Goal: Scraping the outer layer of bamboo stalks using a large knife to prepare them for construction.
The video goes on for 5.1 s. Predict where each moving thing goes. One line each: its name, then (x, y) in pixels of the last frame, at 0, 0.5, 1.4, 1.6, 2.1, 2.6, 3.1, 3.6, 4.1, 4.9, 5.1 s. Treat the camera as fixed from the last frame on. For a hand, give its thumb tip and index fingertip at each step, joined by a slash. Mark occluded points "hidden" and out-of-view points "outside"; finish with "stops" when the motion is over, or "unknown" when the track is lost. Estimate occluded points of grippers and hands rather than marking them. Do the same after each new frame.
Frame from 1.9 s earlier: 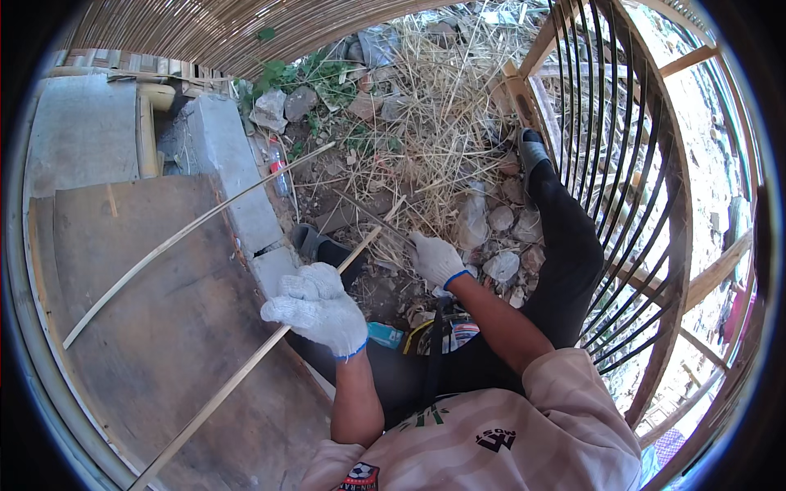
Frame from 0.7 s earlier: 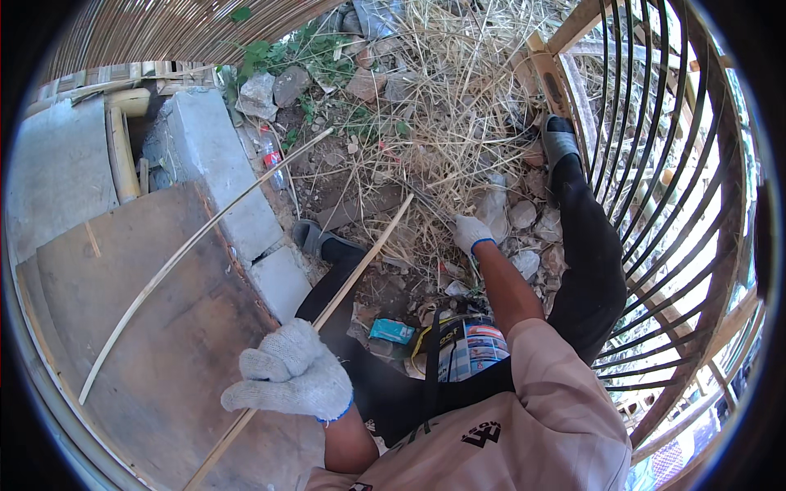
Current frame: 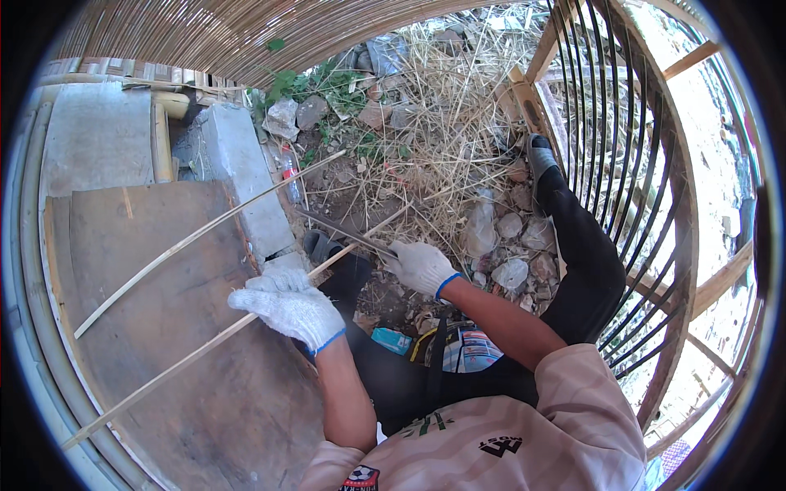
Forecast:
large knife: (359, 238) (371, 229) (412, 218) (422, 217) (433, 227) (408, 219) (359, 252) (380, 238) (401, 229) (408, 228) (420, 226)
long bamboo strip: (264, 309) (272, 303) (277, 297) (275, 298) (270, 296) (288, 304) (292, 308) (300, 308) (302, 311) (331, 296) (332, 304)
left hand: (229, 295)/(267, 290) (228, 290)/(275, 294) (219, 299)/(265, 306) (219, 297)/(263, 308) (215, 293)/(260, 306) (248, 286)/(294, 298) (262, 356)/(295, 298) (250, 335)/(297, 305) (248, 330)/(302, 306) (289, 338)/(336, 307) (291, 352)/(338, 313)
right hand: (388, 260)/(397, 255) (398, 249)/(408, 246) (430, 236)/(436, 236) (441, 235)/(446, 236) (451, 242)/(457, 245) (421, 239)/(431, 240) (390, 272)/(407, 267) (412, 259)/(421, 253) (427, 249)/(435, 247) (428, 245)/(437, 248) (435, 244)/(447, 249)

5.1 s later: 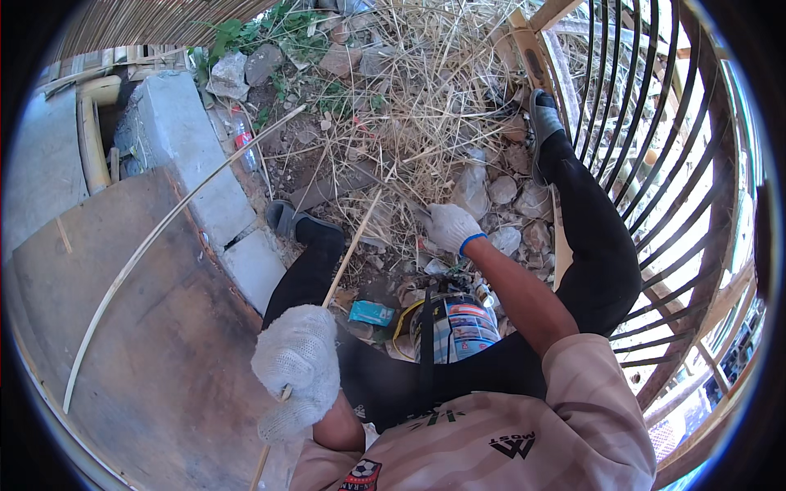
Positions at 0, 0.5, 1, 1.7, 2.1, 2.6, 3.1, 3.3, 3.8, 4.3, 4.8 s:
large knife: (399, 193) (390, 192) (419, 225) (492, 191) (504, 243) (458, 360) (359, 387) (360, 400) (350, 378) (366, 376) (477, 183)
long bamboo strip: (303, 356) (287, 457) outside outside (379, 420) (411, 412) (408, 391) (405, 376) (411, 397) (420, 412) (422, 423)
left hand: (269, 431)/(314, 362) outside/(297, 465) outside outside (338, 460)/(362, 441) (412, 418)/(414, 399) (412, 401)/(420, 386) (408, 392)/(422, 372) (410, 409)/(412, 383) (423, 423)/(423, 403) (423, 433)/(427, 416)
right hand: (418, 216)/(431, 218) (415, 219)/(428, 218) (434, 249)/(447, 243) (472, 250)/(425, 252) (437, 283)/(416, 282) (403, 371)/(396, 351) (441, 416)/(424, 390) (426, 416)/(399, 395) (426, 398)/(400, 377) (460, 399)/(431, 380) (571, 296)/(599, 202)

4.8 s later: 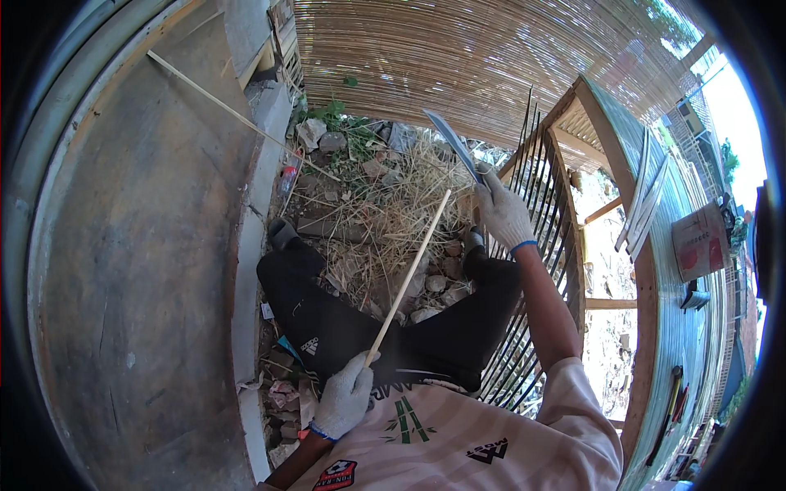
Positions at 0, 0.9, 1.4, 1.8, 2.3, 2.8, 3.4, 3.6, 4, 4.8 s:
large knife: (459, 149) (381, 213) (450, 137) (365, 253) (391, 212) (411, 194) (369, 235) (385, 208) (412, 173) (376, 225)
long bamboo strip: (368, 360) (368, 336) (360, 356) (363, 327) (360, 341) (365, 328) (382, 306) (385, 319) (378, 340) (376, 312)
left hand: (367, 371)/(374, 356) (368, 345)/(374, 331) (359, 365)/(364, 349) (359, 341)/(361, 323) (357, 350)/(360, 334) (362, 343)/(368, 329) (378, 330)/(387, 311) (381, 342)/(392, 324) (373, 361)/(385, 343) (367, 334)/(383, 320)
right hand: (479, 189)/(484, 168) (425, 248)/(421, 217) (473, 178)/(475, 159) (415, 279)/(407, 247) (432, 246)/(430, 218) (446, 242)/(453, 204) (413, 278)/(405, 240) (430, 252)/(427, 218) (450, 216)/(448, 186) (430, 260)/(430, 218)

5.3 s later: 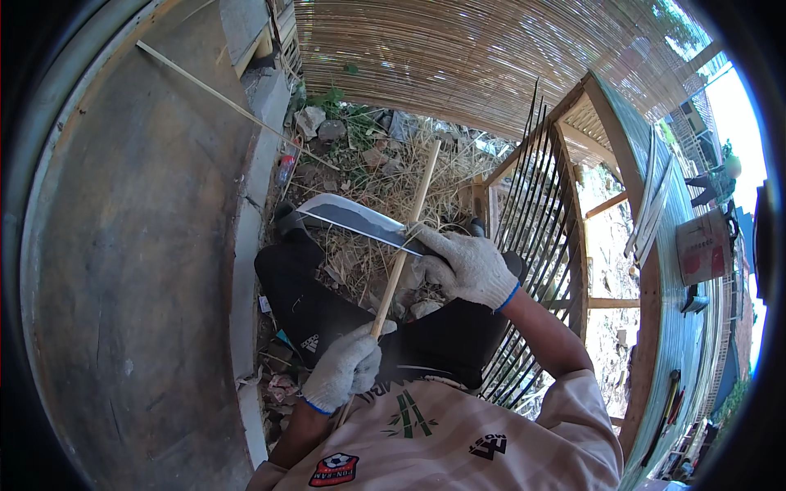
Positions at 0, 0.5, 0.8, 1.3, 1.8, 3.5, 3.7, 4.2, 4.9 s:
large knife: (365, 223) (386, 195) (424, 161) (374, 225) (367, 219) (387, 202) (394, 191) (395, 193) (430, 139)
long bamboo strip: (382, 313) (383, 326) (382, 353) (380, 313) (382, 319) (385, 329) (382, 333) (369, 315) (376, 321)
left hand: (372, 339)/(390, 327) (373, 351)/(391, 340) (371, 376)/(389, 365) (366, 344)/(386, 333) (365, 354)/(388, 346) (376, 360)/(390, 347) (372, 364)/(385, 351) (366, 341)/(377, 330) (370, 341)/(381, 332)
right hand: (424, 263)/(418, 224) (441, 238)/(436, 200) (462, 206)/(461, 175) (429, 260)/(430, 213) (424, 264)/(417, 219) (441, 248)/(437, 208) (445, 233)/(441, 198) (442, 245)/(441, 208) (460, 194)/(467, 164)

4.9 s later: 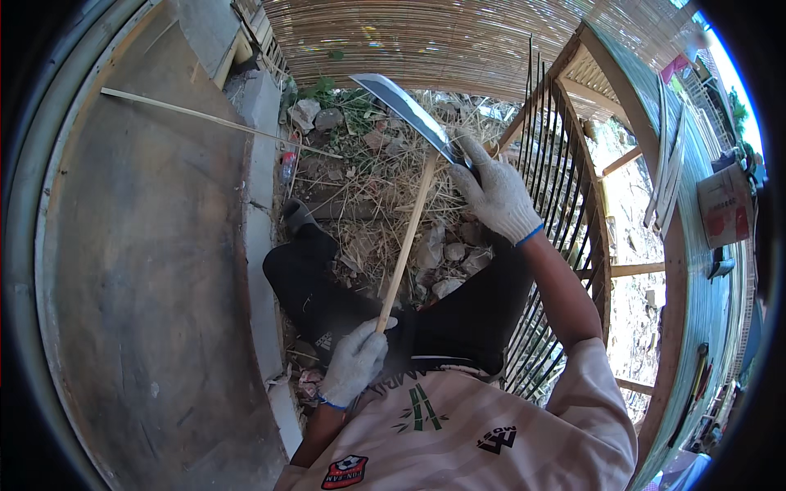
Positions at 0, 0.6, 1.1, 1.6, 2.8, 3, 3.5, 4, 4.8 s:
large knife: (415, 117) (356, 219) (359, 229) (367, 207) (379, 98) (404, 64) (441, 11) (349, 162) (403, 45)
long bamboo strip: (386, 313) (404, 254) (406, 241) (407, 225) (408, 242) (413, 253) (408, 271) (399, 228) (404, 269)
left hand: (380, 335)/(392, 324) (404, 259)/(413, 262) (404, 254)/(415, 256) (407, 254)/(414, 246) (406, 281)/(420, 255) (408, 293)/(423, 267) (397, 318)/(413, 293) (399, 267)/(410, 241) (398, 311)/(414, 282)
right hand: (455, 171)/(460, 137) (421, 260)/(407, 209) (416, 263)/(404, 216) (428, 242)/(413, 194) (448, 148)/(438, 101) (461, 120)/(454, 79) (487, 73)/(483, 44) (427, 208)/(414, 154) (469, 104)/(463, 60)

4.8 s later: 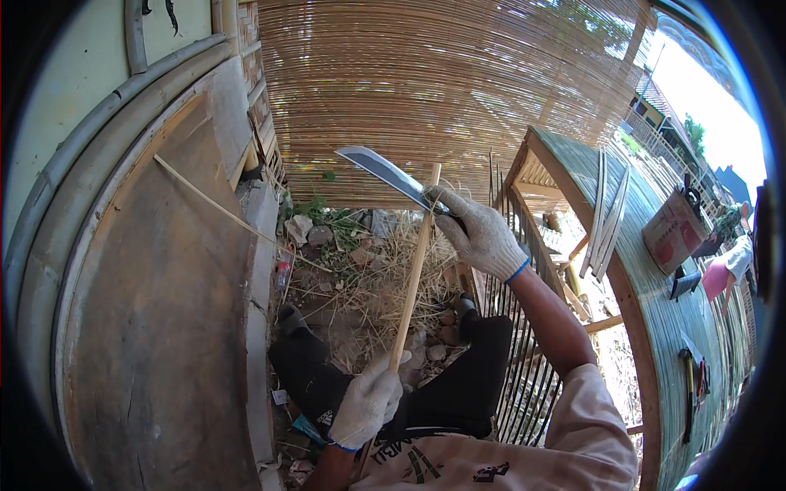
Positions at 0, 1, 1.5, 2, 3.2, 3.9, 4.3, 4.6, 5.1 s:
large knife: (397, 179) (395, 176) (345, 294) (351, 254) (346, 314) (347, 312) (418, 176) (358, 291) (381, 237)
long bamboo strip: (399, 344) (373, 347) (383, 305) (385, 313) (387, 315) (382, 316) (386, 344) (385, 325) (398, 346)
left hand: (396, 374)/(407, 356) (368, 373)/(384, 359) (379, 315)/(384, 321) (386, 325)/(395, 317) (389, 335)/(397, 338) (387, 332)/(389, 341) (388, 356)/(391, 330) (388, 344)/(395, 326) (402, 364)/(406, 339)
right hand: (441, 220)/(437, 188) (434, 216)/(435, 186) (404, 317)/(386, 279) (408, 295)/(396, 256) (405, 335)/(388, 300) (405, 322)/(386, 284) (447, 227)/(447, 201) (420, 316)/(412, 271) (427, 285)/(420, 250)

